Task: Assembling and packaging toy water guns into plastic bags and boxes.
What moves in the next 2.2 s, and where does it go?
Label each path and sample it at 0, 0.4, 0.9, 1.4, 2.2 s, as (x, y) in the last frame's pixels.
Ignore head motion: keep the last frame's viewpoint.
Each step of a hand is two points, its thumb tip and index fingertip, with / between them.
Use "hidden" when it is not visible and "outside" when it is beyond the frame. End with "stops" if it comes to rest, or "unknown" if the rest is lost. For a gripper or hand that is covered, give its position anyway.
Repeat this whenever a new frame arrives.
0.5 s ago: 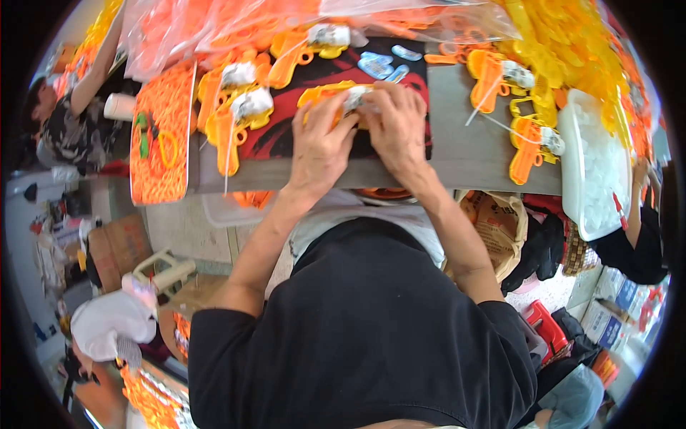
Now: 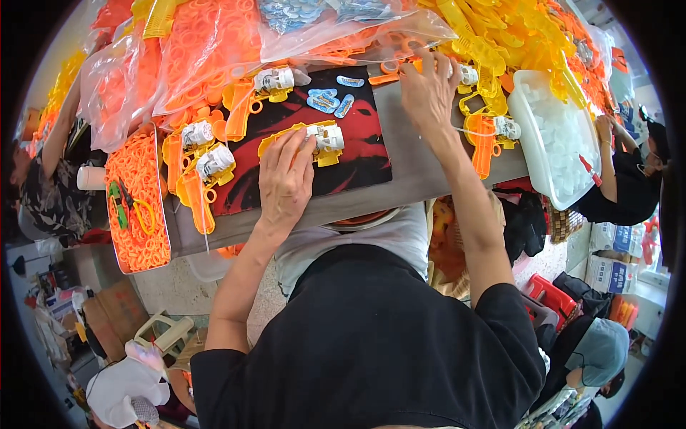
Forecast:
yellow and orange toy water gun with white mechanism: (308, 140) (303, 127) (301, 134) stops
small orange plastic trigger piece: hidden (413, 65) (338, 159) hidden hidden
left hand: (308, 160)/(312, 138) (310, 143)/(303, 125) (293, 141)/(284, 134) (295, 142)/(287, 137) (303, 138)/(287, 133)
right hand: (403, 81)/(402, 69) (404, 81)/(406, 74) (341, 167)/(343, 157) (313, 164)/(306, 151) (328, 167)/(305, 156)

